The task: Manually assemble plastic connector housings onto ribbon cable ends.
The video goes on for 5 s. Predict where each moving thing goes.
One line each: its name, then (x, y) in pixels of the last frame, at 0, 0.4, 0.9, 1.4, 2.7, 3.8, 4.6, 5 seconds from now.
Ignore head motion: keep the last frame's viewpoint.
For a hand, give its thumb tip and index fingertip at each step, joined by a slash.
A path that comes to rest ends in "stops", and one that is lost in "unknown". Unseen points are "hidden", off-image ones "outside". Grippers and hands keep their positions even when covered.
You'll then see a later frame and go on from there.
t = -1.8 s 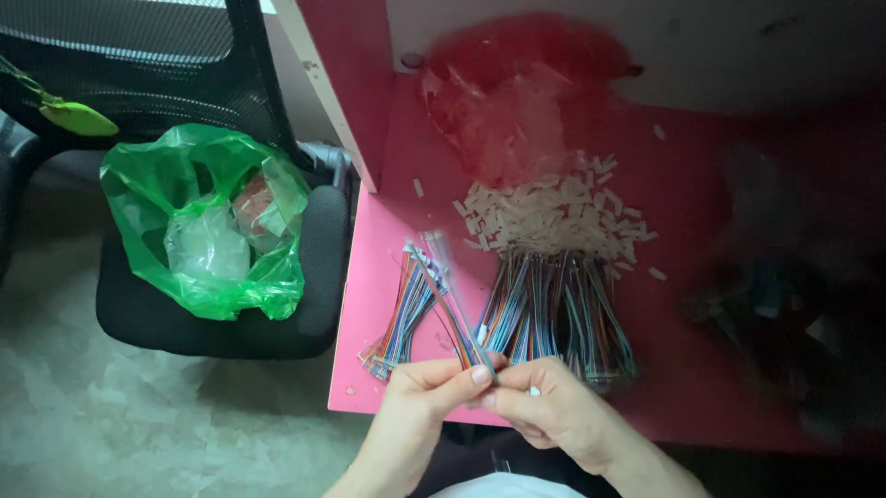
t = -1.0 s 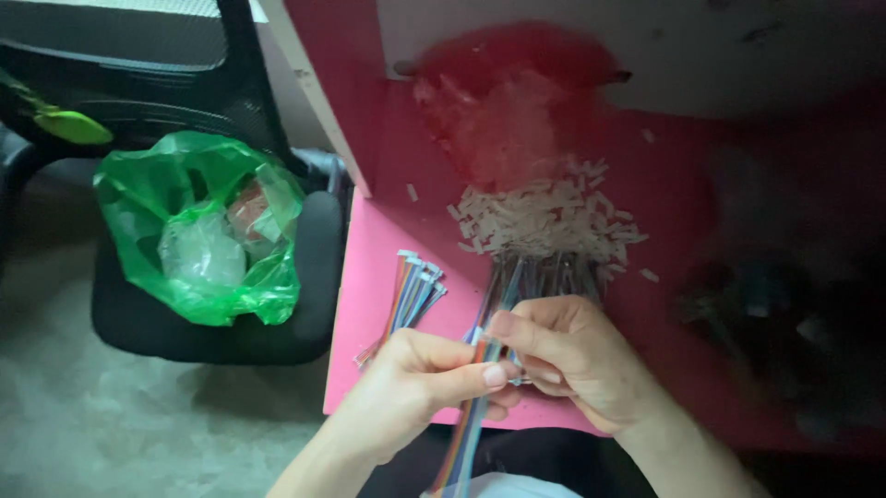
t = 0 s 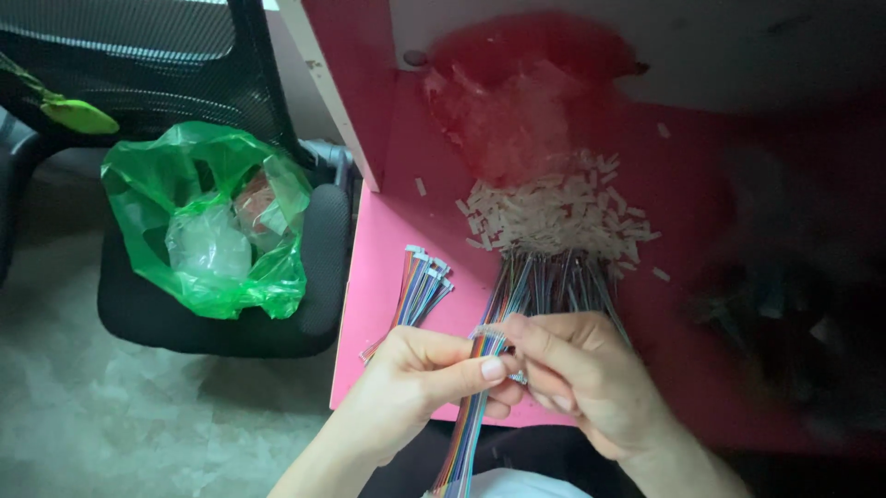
rainbow ribbon cable: (471, 412) (446, 417) (450, 434) (453, 430) (370, 415) (435, 431) (412, 436) (410, 441)
handful of white connector housings: (519, 378) (550, 389) (553, 401) (559, 419) hidden (542, 377) (551, 376) (551, 378)
white connector housing: hidden hidden hidden hidden hidden (483, 380) (501, 391) (496, 394)
left hand: (493, 366)/(513, 369) (484, 354)/(500, 366) (491, 387)/(512, 398) (490, 389)/(511, 394) (390, 364)/(407, 370) (477, 404)/(493, 410) (478, 409)/(481, 428) (478, 410)/(475, 431)
right hand: (520, 321)/(513, 375) (516, 317)/(488, 333) (511, 357)/(483, 347) (508, 374)/(484, 376) (472, 341)/(486, 322) (504, 402)/(477, 380) (517, 389)/(497, 389) (511, 391)/(493, 392)

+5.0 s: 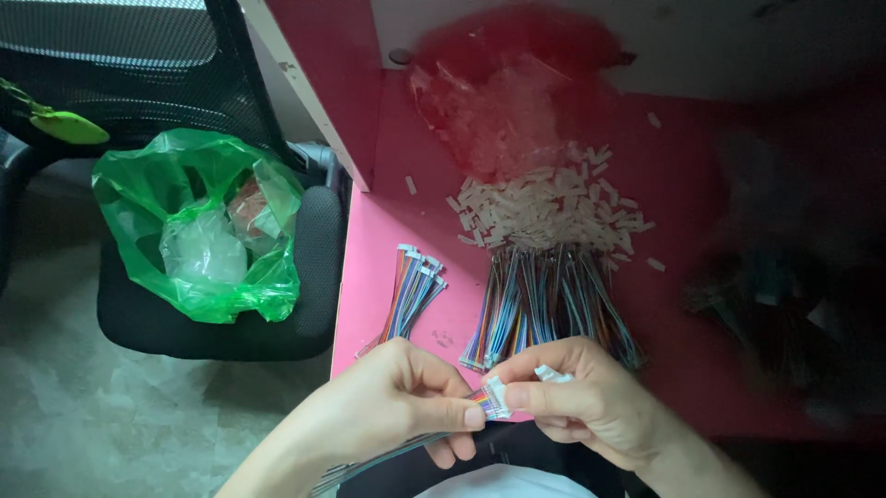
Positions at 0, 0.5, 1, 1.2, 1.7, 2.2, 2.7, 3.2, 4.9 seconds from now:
rainbow ribbon cable: (410, 443) (421, 435) (419, 444) (415, 427) (434, 409) (419, 400) (416, 401) (414, 395) (396, 269)
handful of white connector housings: (552, 375) (545, 383) (537, 394) (535, 375) (534, 364) (533, 377) (530, 367) (536, 373) hidden
white connector housing: (497, 393) (488, 379) (481, 395) (482, 377) (486, 363) (494, 363) (486, 373) (492, 366) (401, 221)
left hand: (478, 410)/(476, 432) (479, 404)/(469, 424) (475, 409)/(463, 433) (482, 393)/(468, 422) (477, 387)/(450, 408) (460, 396)/(456, 380) (456, 396)/(448, 391) (459, 403)/(449, 393) (409, 263)/(399, 244)
right hand: (512, 390)/(494, 391) (497, 388)/(486, 387) (489, 398)/(480, 394) (491, 380)/(480, 376) (496, 362)/(483, 357) (498, 353)/(485, 360) (491, 365)/(481, 364) (501, 358)/(488, 360) unknown

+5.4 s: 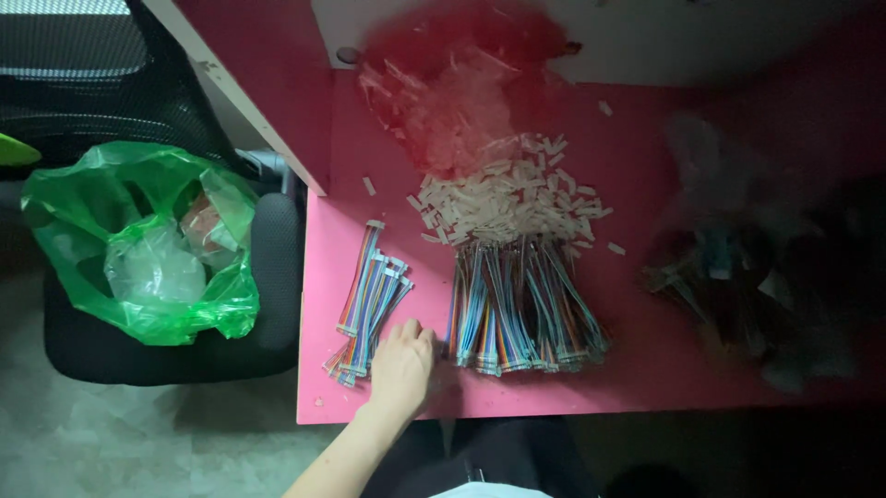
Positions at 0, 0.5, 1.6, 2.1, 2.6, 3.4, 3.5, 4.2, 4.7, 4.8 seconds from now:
rainbow ribbon cable: (453, 304) (442, 302) (426, 328) (423, 351) (451, 417) (441, 422) (427, 427) (414, 416) (408, 438) (412, 440)
handful of white connector housings: hidden hidden (507, 397) (508, 425) (509, 390) (510, 329) (515, 322) (515, 341) (514, 379) (518, 384)
left hand: (424, 358)/(424, 343) (441, 345)/(426, 340) (422, 314)/(446, 319) (386, 271)/(411, 262) (473, 364)/(486, 375) (460, 366)/(482, 379) (455, 358)/(477, 369) (442, 352)/(462, 355) (447, 376)/(470, 386) (455, 385)/(478, 392)

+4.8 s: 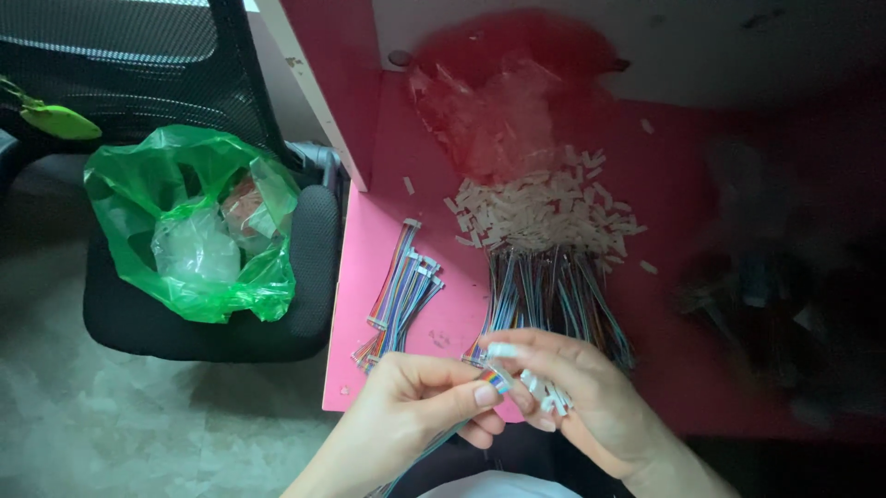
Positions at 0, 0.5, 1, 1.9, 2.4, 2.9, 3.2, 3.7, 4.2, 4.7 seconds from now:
rainbow ribbon cable: (436, 439) (430, 454) (421, 449) (415, 444) (426, 440) (440, 425) (445, 436) (442, 456) (401, 437) (429, 442)
handful of white connector housings: (545, 391) hidden hidden (548, 397) (554, 399) (560, 379) (555, 395) (560, 395) (556, 398) (555, 401)
white connector housing: (503, 350) (502, 383) (506, 391) (488, 390) (496, 398) (502, 386) (495, 394) (496, 402) stops
left hand: (486, 387)/(506, 396) (488, 415)/(501, 426) (486, 412)/(490, 431) (484, 406)/(475, 427) (478, 418)/(462, 447) (472, 392)/(476, 410) (470, 392)/(462, 399) (465, 396)/(460, 398) (471, 396)/(456, 398) (476, 412)/(477, 432)
right hand: (523, 352)/(487, 346) (519, 393)/(500, 390) (522, 395)/(495, 388) (496, 404)/(485, 394) (500, 408)/(493, 402) (513, 388)/(500, 384) (506, 401)/(493, 396) (513, 406)/(496, 403) (506, 405)/(492, 400) (505, 402)/(493, 399)

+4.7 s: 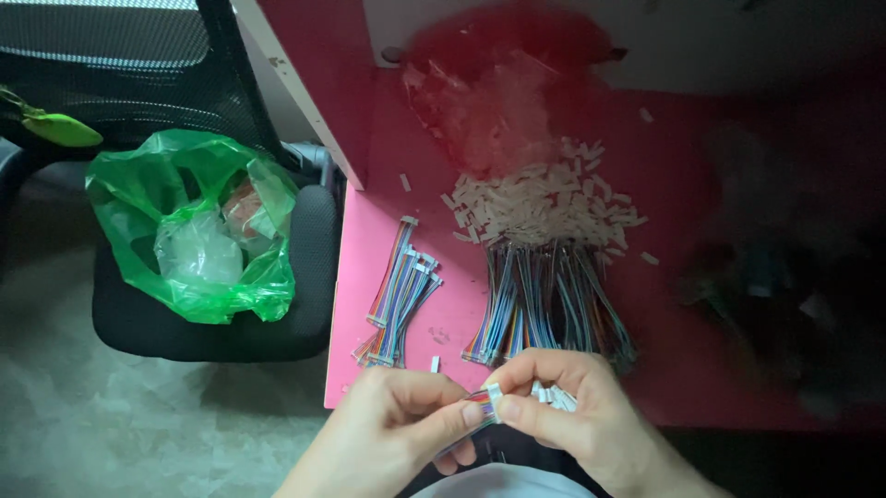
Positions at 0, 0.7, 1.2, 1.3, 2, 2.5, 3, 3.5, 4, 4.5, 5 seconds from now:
rainbow ribbon cable: (429, 440) (434, 433) (422, 457) (426, 452) (436, 419) (434, 419) (428, 386) (419, 274) stops
rainbow ribbon cable: hidden hidden hidden hidden hidden hidden hidden hidden (517, 327) (516, 314) (501, 290)
handful of white connector housings: (554, 397) (549, 389) (539, 393) (548, 386) (539, 389) (535, 388) (538, 356) (581, 367) (555, 404) (569, 421) (562, 397)
white connector housing: (496, 401) (492, 401) (482, 405) (490, 395) (484, 388) (483, 387) (483, 357) (418, 220) stops
left hand: (474, 410)/(475, 429) (465, 393)/(459, 407) (466, 403)/(467, 416) (468, 411)/(466, 432) (469, 424)/(456, 451) (474, 418)/(464, 447) (463, 366)/(464, 380) (492, 360)/(473, 340) (486, 339)/(497, 355) (526, 365)/(532, 373) (514, 364)/(534, 355)
right hand: (504, 399)/(492, 396) (502, 401)/(492, 399) (496, 401)/(485, 397) (497, 399)/(486, 395) (489, 393)/(484, 390) (488, 391)/(485, 390) (504, 356)/(497, 352) (562, 310)/(550, 332) (538, 370)/(526, 398) (568, 369)/(549, 414) (519, 384)/(523, 412)

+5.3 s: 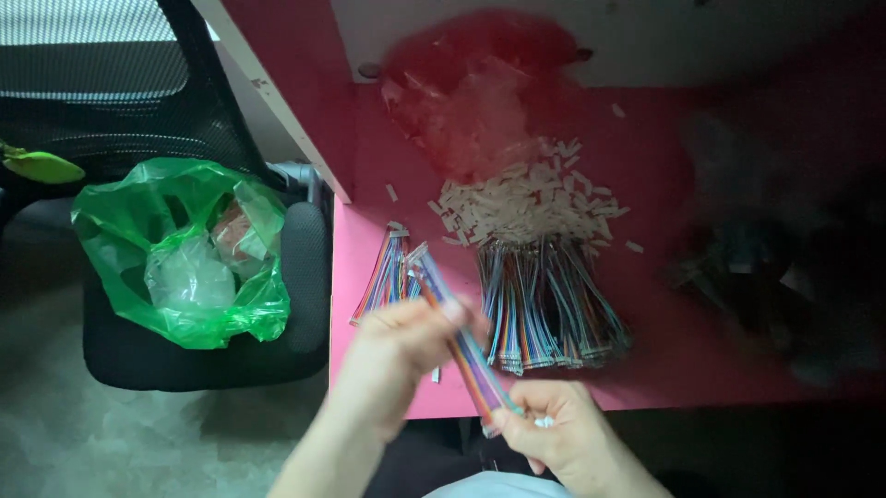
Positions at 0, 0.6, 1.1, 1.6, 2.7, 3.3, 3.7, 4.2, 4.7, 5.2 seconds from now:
rainbow ribbon cable: (461, 343) (488, 418) (481, 419) (472, 422) (454, 419) (436, 441) (438, 435) (435, 410) (437, 403) (415, 362)
handful of white connector housings: (543, 421) hidden hidden hidden hidden (496, 348) (517, 359) (513, 361) (500, 341) (507, 321)
left hand: (458, 313)/(474, 319) (513, 365)/(530, 364) (506, 364)/(528, 363) (501, 363)/(517, 370) (491, 348)/(508, 357) (481, 389)/(498, 398) (489, 388)/(507, 399) (492, 370)/(509, 375) (491, 357)/(504, 366) (472, 312)/(481, 322)
right hand: (500, 416)/(495, 433) (528, 313)/(495, 344) (524, 309)/(503, 352) (510, 321)/(485, 349) (508, 314)/(476, 338) (495, 356)/(472, 336) (490, 351)/(476, 358) (507, 344)/(473, 348) (507, 318)/(481, 325) (499, 295)/(479, 292)

